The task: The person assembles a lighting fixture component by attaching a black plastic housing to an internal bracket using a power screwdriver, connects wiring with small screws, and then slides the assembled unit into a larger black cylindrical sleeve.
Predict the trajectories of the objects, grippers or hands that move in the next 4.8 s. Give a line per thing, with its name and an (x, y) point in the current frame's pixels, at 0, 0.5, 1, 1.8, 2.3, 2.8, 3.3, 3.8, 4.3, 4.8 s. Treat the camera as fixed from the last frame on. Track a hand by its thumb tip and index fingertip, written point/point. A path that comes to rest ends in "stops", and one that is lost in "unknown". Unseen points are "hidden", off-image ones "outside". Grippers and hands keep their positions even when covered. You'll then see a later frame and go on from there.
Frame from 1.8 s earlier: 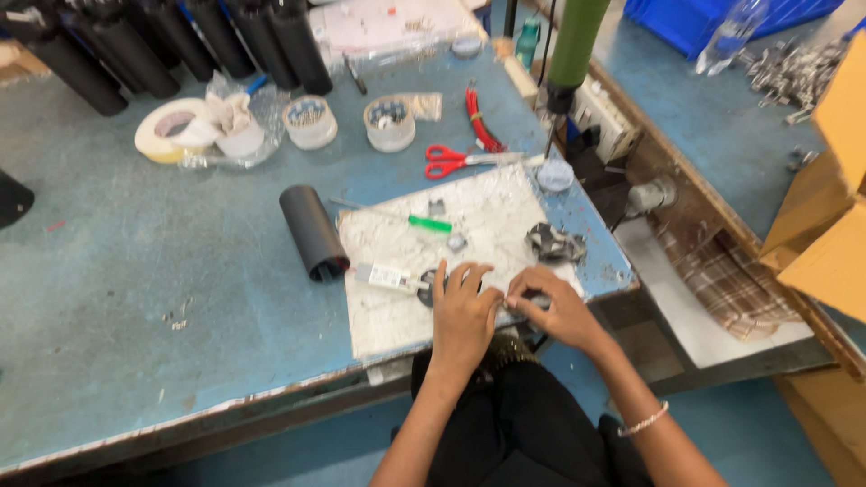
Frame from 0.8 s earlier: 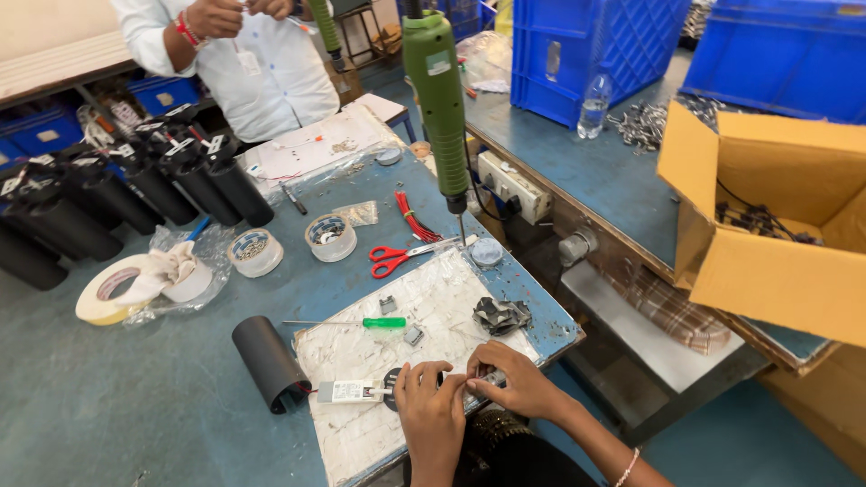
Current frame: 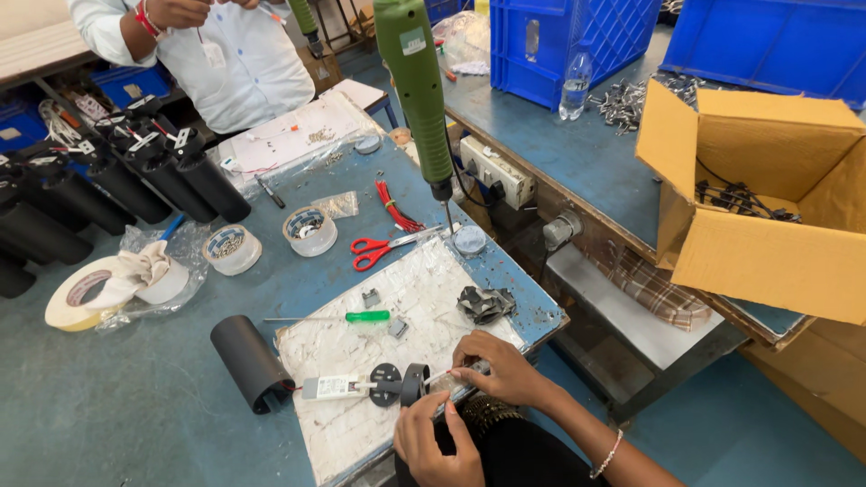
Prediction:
black cylindrical sleeve: (250, 363) (250, 363) (250, 363) (245, 382) (350, 318) (412, 335) (420, 337) stops
black round mount with hinged bracket: (405, 384) (406, 396) (392, 410) (344, 460) (306, 453) (296, 419) (286, 415) (268, 427) (279, 423) (287, 404)
white LED driver box: (333, 387) (333, 387) (333, 387) (336, 404) (370, 388) (380, 402) (365, 397) (365, 397) (365, 397) (351, 417)
left hand: (450, 406)/(442, 393) (469, 390)/(460, 379) (435, 396)/(456, 400) (359, 464)/(366, 475) outside (277, 462)/(287, 485) (267, 449)/(289, 459) (243, 456)/(261, 460) (249, 451)/(253, 453) (240, 406)/(246, 403)
right hand: (453, 376)/(461, 370) (457, 384)/(466, 379) (439, 394)/(443, 385) (275, 395)/(223, 411) (365, 348)/(320, 310) (434, 368)/(379, 358) (384, 317)/(355, 317) (352, 307)/(349, 297) (347, 391)/(355, 382) (361, 426)/(349, 398)

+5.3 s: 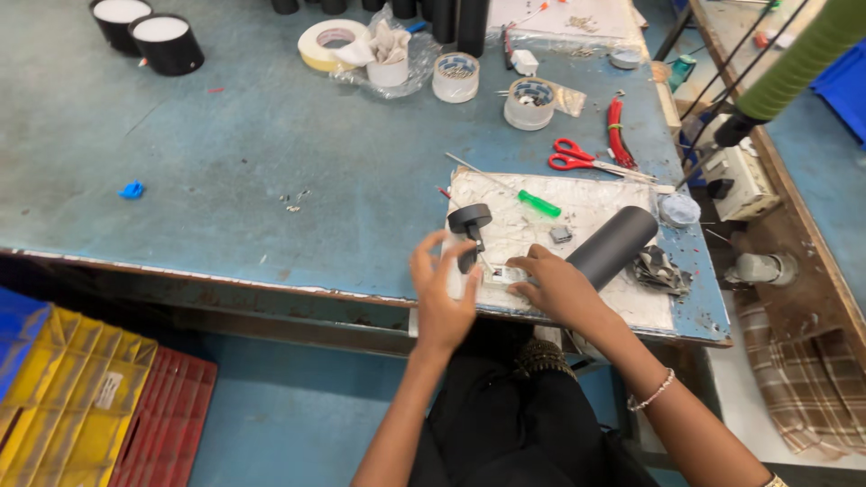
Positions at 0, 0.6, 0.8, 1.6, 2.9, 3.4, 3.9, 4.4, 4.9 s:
black round mount with hinged bracket: (470, 226) (466, 229) (460, 238) (454, 247) (467, 233) (467, 233) (467, 233) (471, 231) (465, 248)
small grey plastic cover: hidden hidden hidden hidden (534, 292) (518, 302) (515, 266) stops
left hand: (471, 265)/(461, 242) (449, 204)/(452, 201) (441, 208)/(440, 210) (433, 207)/(430, 210) (488, 307)/(487, 288) (511, 307)/(516, 298) (509, 295)/(490, 269) (468, 298)/(484, 255) (474, 290)/(482, 264)
right hand: (510, 291)/(507, 263) (507, 292)/(505, 266) (509, 292)/(506, 268) (440, 222)/(446, 218) (529, 303)/(520, 278) (523, 319)/(522, 289) (517, 281)/(517, 251) (512, 284)/(515, 254) (513, 283)/(509, 253)

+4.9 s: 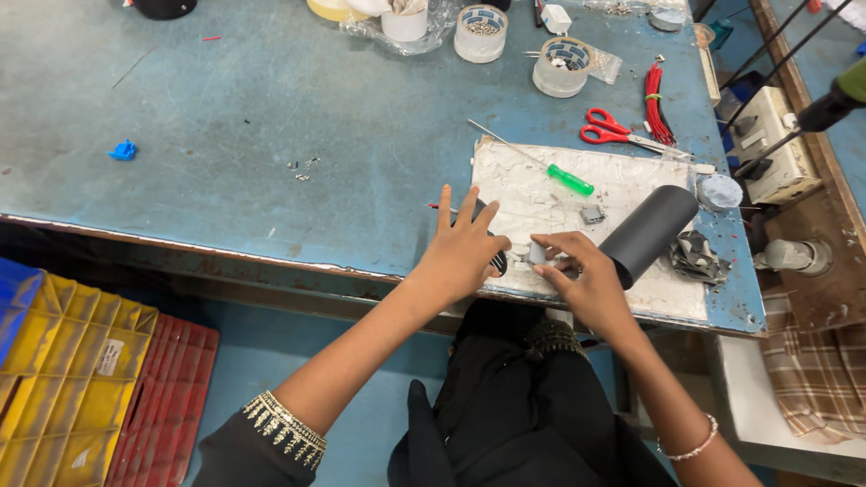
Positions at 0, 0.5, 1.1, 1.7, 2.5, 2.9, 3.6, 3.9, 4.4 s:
small grey plastic cover: (537, 252) (516, 255) (511, 256) (512, 255) hidden hidden hidden hidden hidden
left hand: (491, 275)/(502, 248) (485, 253)/(495, 244) (487, 265)/(495, 244) (485, 269)/(500, 242) (487, 271)/(501, 245) (489, 275)/(501, 249) (503, 273)/(504, 264) (504, 284)/(509, 264) (502, 284)/(515, 266)
right hand: (536, 271)/(533, 238) (516, 272)/(512, 243) (513, 271)/(505, 244) (514, 269)/(506, 246) (513, 274)/(514, 250) (508, 280)/(511, 249) (518, 283)/(524, 257) (521, 287)/(520, 262) (519, 284)/(521, 266)

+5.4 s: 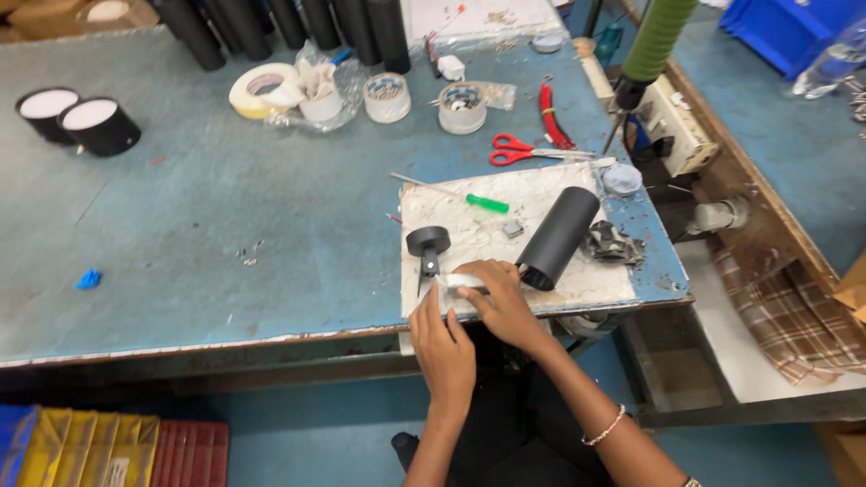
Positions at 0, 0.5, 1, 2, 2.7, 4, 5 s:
black cylindrical sleeve: (558, 238) (558, 238) (558, 238) (558, 238) (558, 238) (492, 56) (425, 50)
black round mount with hinged bracket: (428, 248) (428, 248) (428, 248) (429, 257) (432, 251) (391, 66) (361, 84)
white LED driver box: (464, 281) (463, 287) (462, 289) (462, 290) (476, 284) (438, 61) (399, 58)
small grey plastic cover: (444, 281) (447, 289) (447, 290) (448, 291) (451, 289) (417, 77) (395, 77)
left hand: (452, 312)/(436, 287) (445, 302)/(434, 276) (440, 304)/(443, 281) (430, 290)/(411, 263) (426, 279)/(422, 263) (396, 95)/(401, 85) (388, 104)/(376, 95)
right hand: (461, 292)/(458, 274) (463, 303)/(458, 277) (462, 303)/(457, 280) (458, 307)/(452, 282) (528, 289)/(501, 265) (476, 62)/(506, 29) (409, 48)/(436, 28)

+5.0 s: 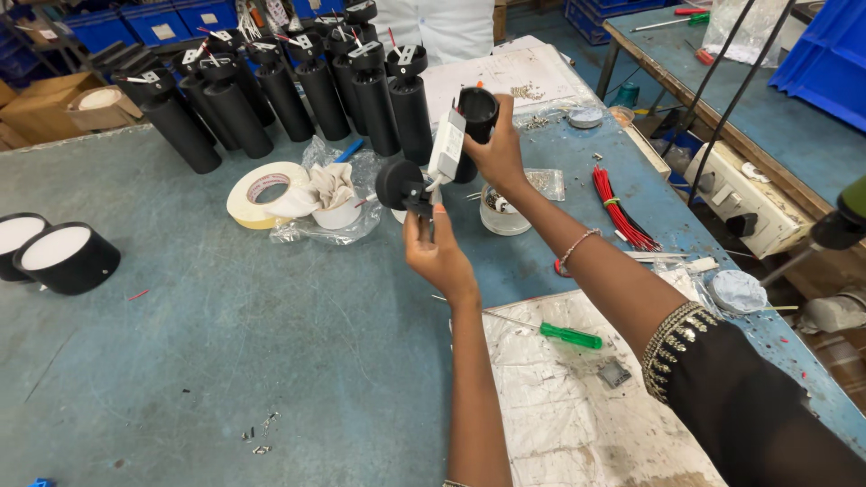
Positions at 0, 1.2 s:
black round mount with hinged bracket: (405, 189) (452, 228)
small grey plastic cover: (441, 169) (452, 182)
green-handled screwdriver: (555, 331) (555, 373)
left hand: (438, 210)/(419, 195) (430, 217)/(427, 229)
right hand: (453, 130)/(486, 103) (561, 389)/(572, 368)

